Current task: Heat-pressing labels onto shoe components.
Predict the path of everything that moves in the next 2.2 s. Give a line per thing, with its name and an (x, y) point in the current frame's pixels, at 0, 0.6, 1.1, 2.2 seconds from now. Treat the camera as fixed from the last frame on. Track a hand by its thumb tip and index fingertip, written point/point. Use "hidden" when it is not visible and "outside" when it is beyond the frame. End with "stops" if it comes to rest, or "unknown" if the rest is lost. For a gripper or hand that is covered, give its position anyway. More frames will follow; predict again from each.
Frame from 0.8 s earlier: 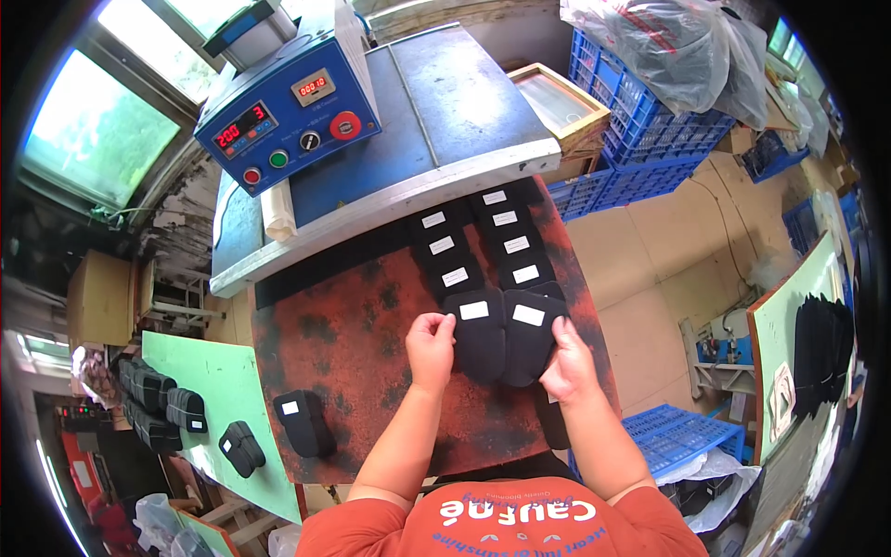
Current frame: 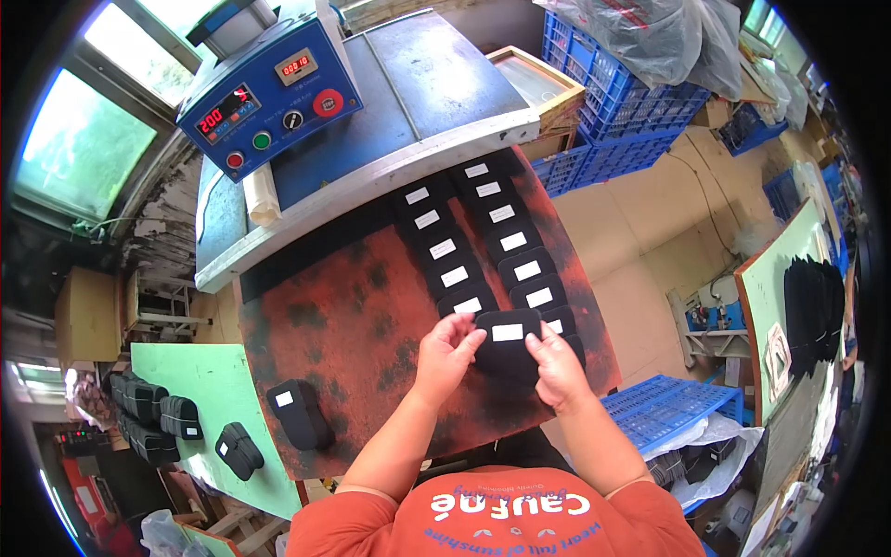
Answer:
black shoe piece with white label: (507, 350) (485, 364) (503, 387) (503, 387)
stack of black labeled shoe pieces: (298, 414) (298, 414) (299, 405) (589, 415)
left hand: (472, 331)/(464, 317) (424, 362)/(414, 351) (309, 413)/(291, 400) (480, 375)/(473, 368)
right hand: (529, 334)/(520, 315) (497, 391)/(497, 367) (448, 460)/(438, 442) (608, 419)/(585, 396)

